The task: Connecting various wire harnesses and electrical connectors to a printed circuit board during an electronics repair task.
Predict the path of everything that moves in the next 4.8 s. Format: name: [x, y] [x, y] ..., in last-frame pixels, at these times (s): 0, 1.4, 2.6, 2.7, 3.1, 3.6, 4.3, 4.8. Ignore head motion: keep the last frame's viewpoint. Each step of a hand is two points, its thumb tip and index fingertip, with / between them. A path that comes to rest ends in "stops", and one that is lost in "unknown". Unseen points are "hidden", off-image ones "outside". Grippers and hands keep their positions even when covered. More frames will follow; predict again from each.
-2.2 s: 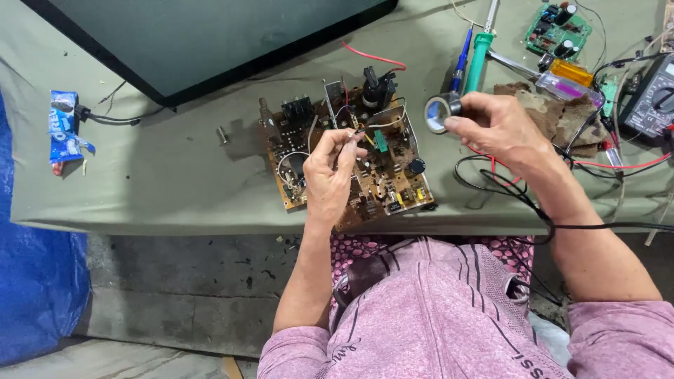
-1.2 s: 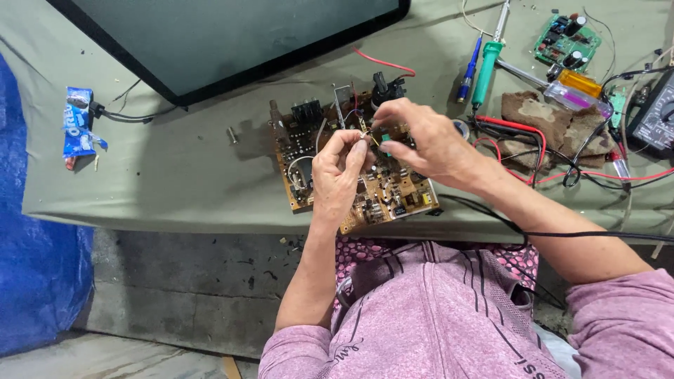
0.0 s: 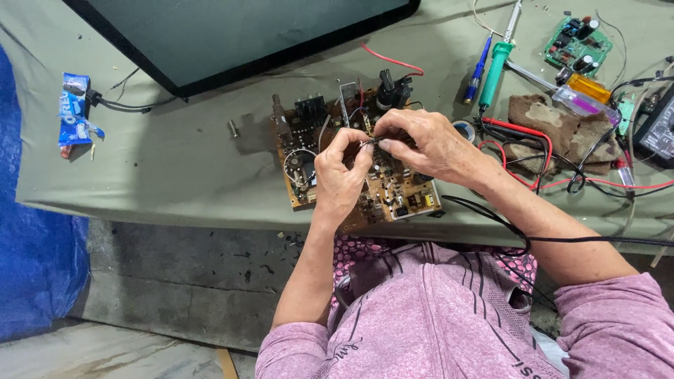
right hand: [385, 140]/[381, 134] [380, 136]/[376, 136] [379, 138]/[377, 135] [381, 139]/[376, 129] [383, 140]/[383, 131] [383, 131]/[379, 135] [375, 144]/[375, 139] [372, 139]/[371, 136]

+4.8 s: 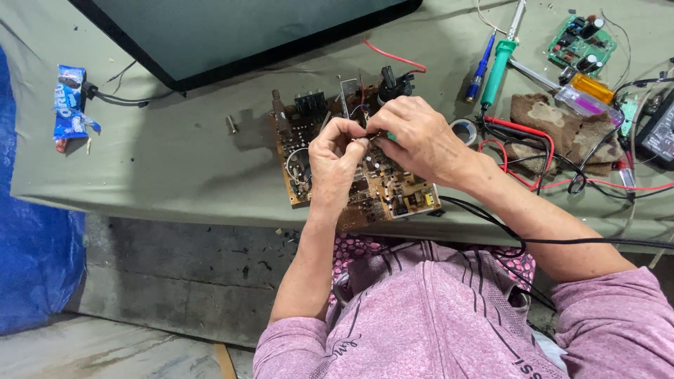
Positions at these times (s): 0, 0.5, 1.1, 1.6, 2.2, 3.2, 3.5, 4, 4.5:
thin grey-white wire: [372, 137] [370, 137] [373, 132] [374, 135] [371, 137] [374, 146] [373, 147] [377, 153] [376, 155]
left hand: [363, 142]/[362, 137] [367, 146]/[364, 138] [368, 143]/[368, 140] [368, 141]/[370, 142] [365, 141]/[367, 142] [370, 152]/[370, 153] [370, 153]/[370, 154] [370, 156]/[372, 158] [371, 158]/[371, 159]
right hand: [374, 134]/[373, 132] [371, 132]/[376, 132] [375, 134]/[376, 127] [378, 134]/[378, 132] [375, 137]/[375, 134] [381, 144]/[383, 145] [378, 144]/[382, 146] [382, 151]/[384, 151] [381, 151]/[381, 151]

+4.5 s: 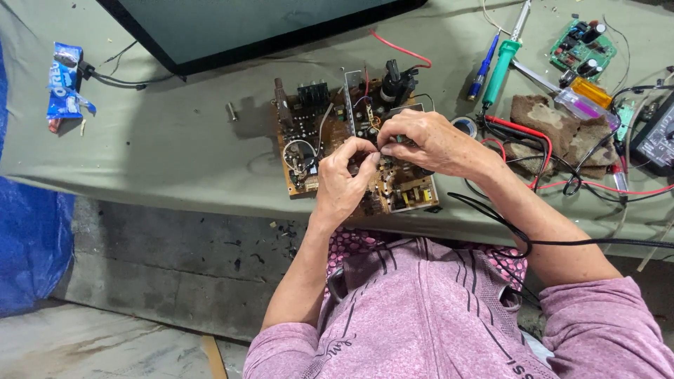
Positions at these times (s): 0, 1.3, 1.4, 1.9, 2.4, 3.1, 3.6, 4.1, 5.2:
red wire: [402, 49] [402, 49] [402, 49] [402, 49] [402, 49] [402, 49] [391, 40] [406, 81] [420, 68]
thin grey-white wire: [380, 152] [369, 165] [368, 164] [365, 148] [371, 139] [404, 134] [402, 124] stops
left hand: [376, 154]/[376, 155] [360, 165]/[364, 165] [357, 163]/[363, 166] [352, 162]/[351, 156] [358, 137]/[353, 138] [359, 141]/[355, 135] [350, 137]/[347, 132] [370, 118]/[360, 117] [378, 118]/[380, 112]
right hand: [385, 147]/[385, 147] [378, 163]/[380, 162] [377, 162]/[377, 159] [379, 142]/[377, 143] [383, 141]/[381, 138] [421, 43]/[419, 31] [399, 46]/[394, 32] [419, 94]/[414, 80] [405, 105]/[397, 99]

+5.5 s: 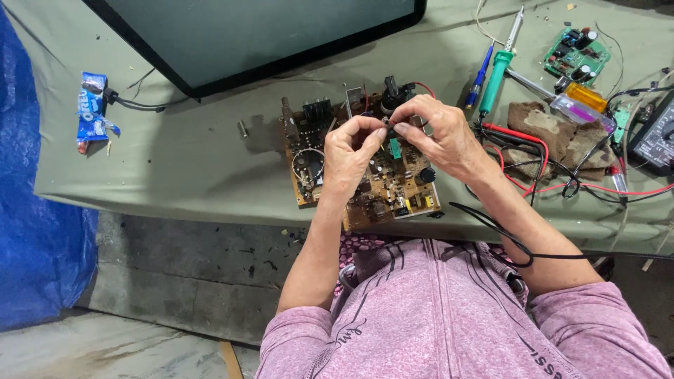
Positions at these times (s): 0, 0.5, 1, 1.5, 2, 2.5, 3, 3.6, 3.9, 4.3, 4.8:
red wire: [421, 85] [422, 86] [422, 89] [424, 89] [423, 90] [422, 89] [420, 90] [415, 89] [416, 89] [403, 111] [401, 114]
left hand: [383, 135]/[383, 130] [385, 136]/[387, 133] [390, 139]/[386, 137] [388, 138]/[390, 138] [388, 140]/[388, 135] [380, 129]/[388, 134] [381, 131]/[387, 131] [372, 127]/[379, 127] [379, 132]/[381, 126] [384, 137]/[382, 133] [384, 134]/[386, 132]

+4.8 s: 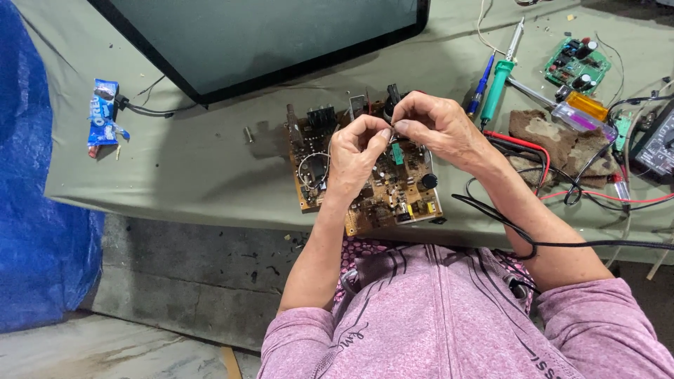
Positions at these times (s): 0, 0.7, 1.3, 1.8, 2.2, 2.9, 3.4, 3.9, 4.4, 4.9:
red wire: [403, 116] [402, 115] [405, 116] [420, 91] [420, 91] [401, 113] [401, 116] [398, 122] [420, 92] [394, 120]
left hand: [386, 136]/[388, 134] [383, 131]/[387, 130] [383, 132]/[385, 123] [382, 130]/[383, 126] [376, 127]/[376, 124] [361, 124]/[361, 125] [393, 147]/[390, 150] [385, 128]/[387, 126] [387, 129]/[389, 132] [380, 124]/[382, 123]
right hand: [400, 127]/[398, 123] [399, 128]/[397, 121] [403, 128]/[399, 120] [398, 127]/[393, 123] [393, 125]/[389, 123] [408, 114]/[402, 111] [404, 119]/[402, 117] [403, 123]/[399, 119] [393, 122]/[391, 121] [399, 128]/[399, 117]

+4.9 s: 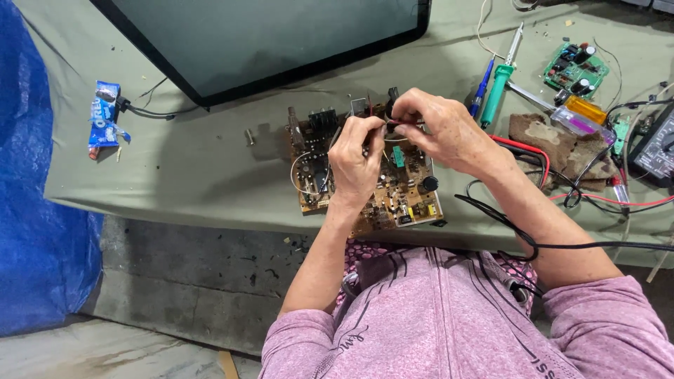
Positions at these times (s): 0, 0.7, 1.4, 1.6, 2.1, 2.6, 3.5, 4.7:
red wire: [396, 122] [416, 123] [423, 109] [426, 108] [404, 117] [398, 120] [398, 119] [410, 120]
left hand: [382, 125]/[384, 124] [383, 130]/[385, 131] [378, 134]/[381, 127] [376, 131]/[378, 121] [383, 126]/[387, 122] [397, 125]/[392, 127] [385, 124]/[381, 107] [384, 126]/[388, 131]
right hand: [401, 129]/[401, 119] [395, 128]/[395, 124] [407, 114]/[400, 107] [409, 116]/[401, 110] [406, 123]/[397, 112] [404, 124]/[395, 100] [403, 119]/[394, 116] [399, 124]/[397, 123]

